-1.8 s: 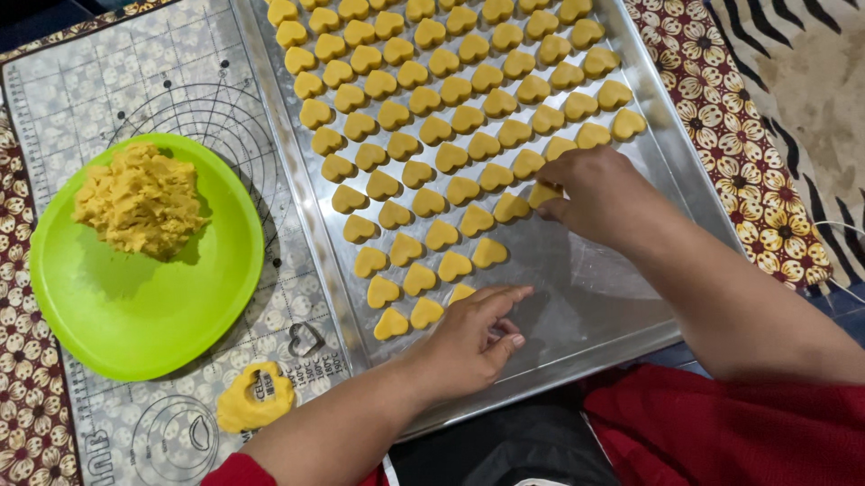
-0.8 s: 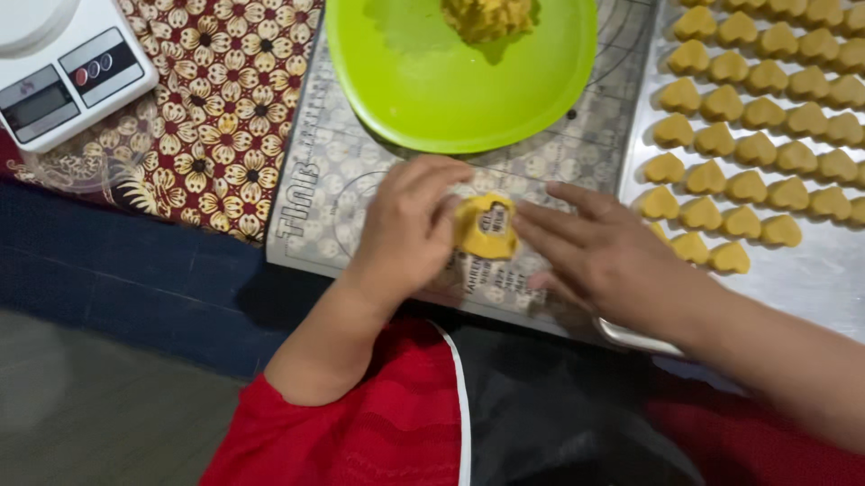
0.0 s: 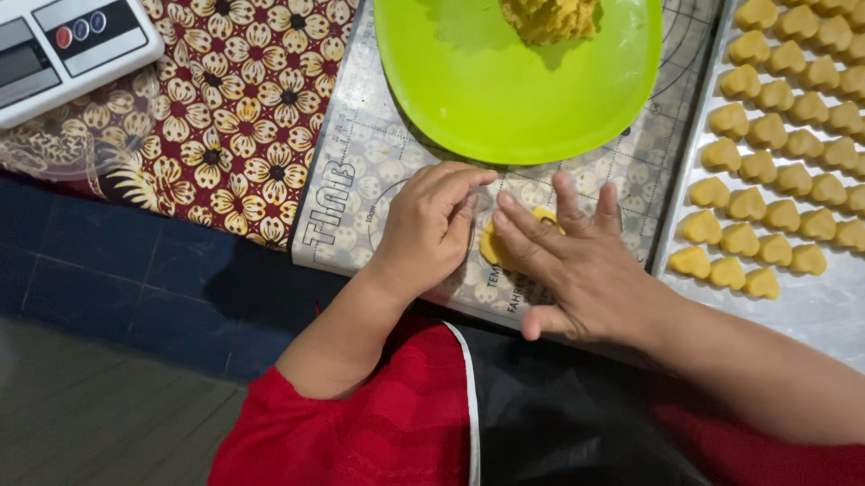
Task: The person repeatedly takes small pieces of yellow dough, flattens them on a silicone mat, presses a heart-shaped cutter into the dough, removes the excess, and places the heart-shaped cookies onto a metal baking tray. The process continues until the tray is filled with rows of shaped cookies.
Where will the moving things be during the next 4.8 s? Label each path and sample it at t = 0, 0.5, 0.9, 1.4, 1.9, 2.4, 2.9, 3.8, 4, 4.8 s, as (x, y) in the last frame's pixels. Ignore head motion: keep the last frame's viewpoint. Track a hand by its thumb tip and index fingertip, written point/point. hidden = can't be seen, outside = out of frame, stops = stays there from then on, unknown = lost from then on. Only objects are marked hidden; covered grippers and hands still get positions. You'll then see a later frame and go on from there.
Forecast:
metal heart-shaped cookie cutter: (598, 217) (591, 216) (592, 214) (579, 223) (509, 239) (508, 237) (509, 240) (505, 237) (503, 238) (509, 244)
left hand: (468, 197)/(493, 176) (487, 227)/(497, 191) (478, 214)/(493, 191) (483, 223)/(494, 198) (490, 240)/(492, 224) (501, 247)/(501, 217) (502, 242)/(496, 224) (454, 220)/(477, 185) (456, 218)/(477, 185) (452, 217)/(484, 192)
right hand: (523, 337)/(499, 219) (601, 243)/(576, 209) (615, 216)/(584, 196) (572, 240)/(572, 218) (494, 260)/(492, 225) (517, 251)/(510, 227) (512, 241)/(532, 245) (511, 331)/(496, 229) (520, 290)/(500, 204) (516, 245)/(501, 228)

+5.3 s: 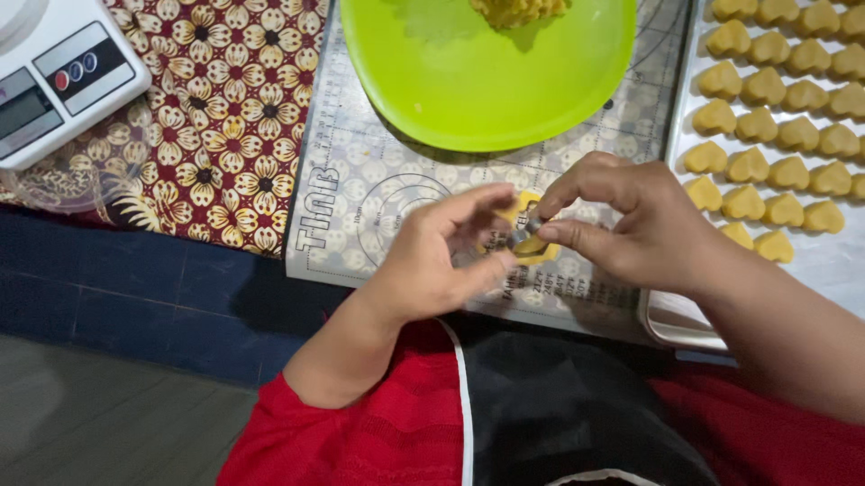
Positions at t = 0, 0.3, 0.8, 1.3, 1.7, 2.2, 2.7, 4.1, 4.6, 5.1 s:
metal heart-shaped cookie cutter: (530, 234) (547, 239) (564, 259) (562, 265) (556, 253) (590, 217) (597, 216) stops
heart-shaped dough cookie: (530, 244) (552, 246) (571, 257) (576, 276) (566, 245) (558, 255) (632, 260) outside outside outside
left hand: (512, 259)/(512, 191) (545, 249)/(557, 204) (581, 273)/(590, 257) (577, 273)/(592, 242) (569, 266)/(589, 228) (564, 254)/(562, 204) (637, 263)/(631, 200) outside outside outside
right hand: (540, 232)/(542, 220) (562, 286)/(559, 229) (579, 287)/(572, 242) (578, 291)/(570, 252) (582, 302)/(560, 256) (610, 235)/(596, 189) (670, 277)/(648, 245) outside outside outside

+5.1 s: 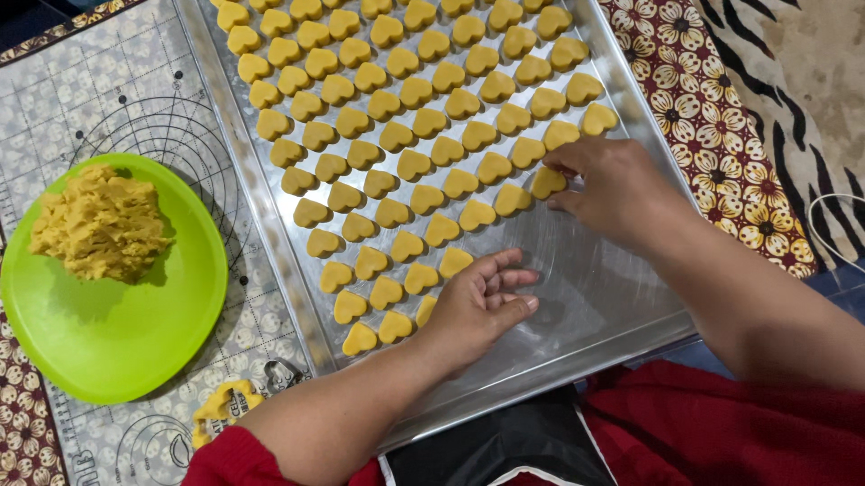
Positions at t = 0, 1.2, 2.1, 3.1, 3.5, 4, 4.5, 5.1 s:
small piece of yellow dough: (226, 408) (226, 408) (154, 453) (175, 467) (178, 460) (180, 457) (168, 436) (160, 458)
left hand: (532, 304)/(517, 254) (112, 458)/(104, 425) (95, 450)/(86, 424) (103, 442)/(90, 414) (91, 442)/(81, 413) (86, 445)/(74, 416) (95, 446)/(76, 423) (70, 454)/(64, 428)
right hand: (561, 195)/(553, 161) (224, 479)/(186, 437) outside/(108, 479) outside/(130, 479) outside/(133, 474) outside/(136, 466) (144, 476)/(137, 437) outside/(124, 462)

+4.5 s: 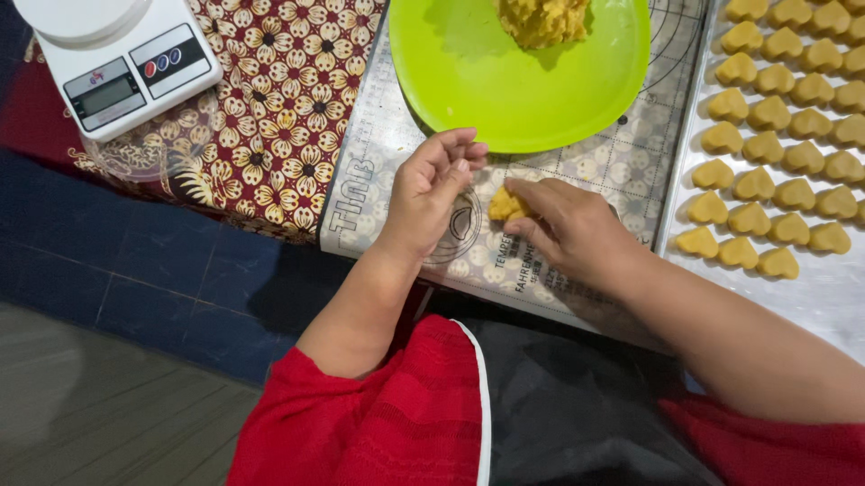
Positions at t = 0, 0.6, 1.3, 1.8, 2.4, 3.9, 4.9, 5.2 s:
left hand: (467, 165)/(476, 133) (451, 156)/(457, 130) (443, 149)/(449, 126) (442, 149)/(450, 124) (444, 154)/(448, 128) (464, 172)/(472, 145) (468, 175)/(474, 146) (471, 177)/(479, 148)
right hand: (506, 221)/(506, 185) (496, 242)/(496, 197) (500, 239)/(498, 193) (487, 236)/(478, 187) (495, 231)/(499, 206) (511, 293)/(503, 207) (507, 308)/(495, 204) (520, 293)/(512, 195)

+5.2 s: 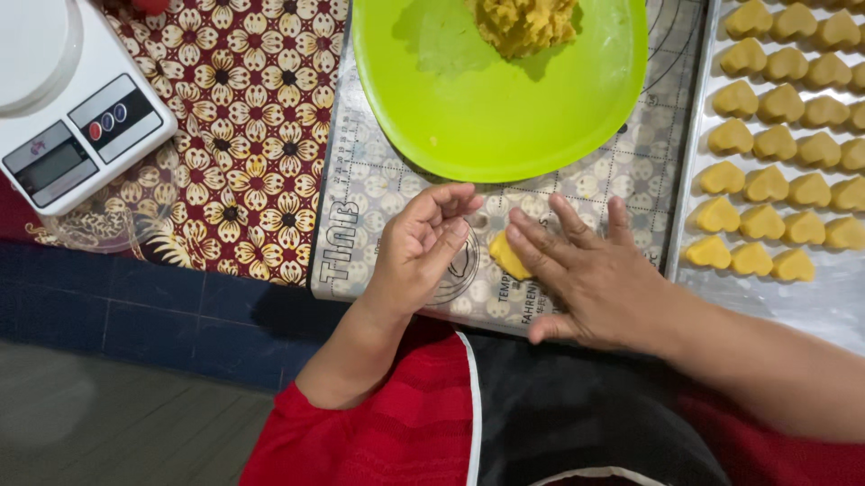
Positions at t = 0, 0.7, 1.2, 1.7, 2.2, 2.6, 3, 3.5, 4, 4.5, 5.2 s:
metal heart-shaped cookie cutter: (613, 239) (613, 239) (613, 239) (613, 239) (613, 239) (610, 244) (540, 249) (525, 249) (525, 247) (527, 249) (537, 265)
small piece of yellow dough: (514, 252) (519, 247) (517, 243) (520, 241) (518, 242) (520, 248) (515, 248) (515, 248) (516, 246) (516, 249) (540, 241)
left hand: (465, 225)/(471, 190) (459, 220)/(473, 192) (463, 224)/(473, 191) (465, 223)/(475, 190) (468, 226)/(476, 192) (469, 227)/(476, 195) (484, 248)/(508, 237) (496, 264)/(505, 263) (496, 264)/(506, 261) (489, 271)/(504, 261) (550, 299)/(544, 241)
right hand: (529, 341)/(511, 232) (566, 284)/(553, 193) (524, 350)/(497, 250) (518, 340)/(495, 247) (520, 355)/(488, 256) (609, 273)/(597, 218) (532, 275)/(532, 234) (537, 262)/(529, 237) (525, 254)/(523, 245) (534, 261)/(535, 243) (559, 267)/(567, 245)

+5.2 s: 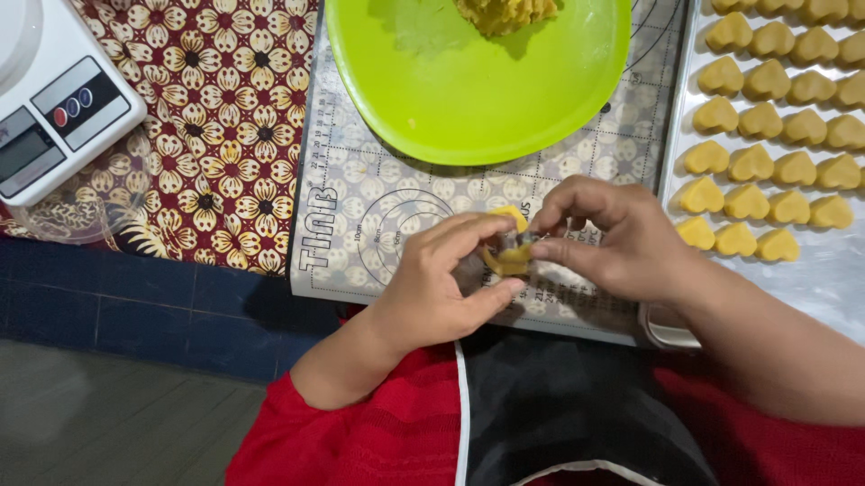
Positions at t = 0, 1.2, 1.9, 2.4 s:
metal heart-shaped cookie cutter: (511, 248) (528, 262) (522, 253) (561, 237)
heart-shaped dough cookie: (512, 257) (534, 276) (527, 255) (522, 240)
left hand: (523, 282)/(516, 223) (538, 265)/(544, 261) (525, 259)/(535, 218) (519, 269)/(517, 194)
right hand: (534, 250)/(541, 227) (531, 286)/(517, 237) (527, 279)/(513, 244) (557, 249)/(559, 207)

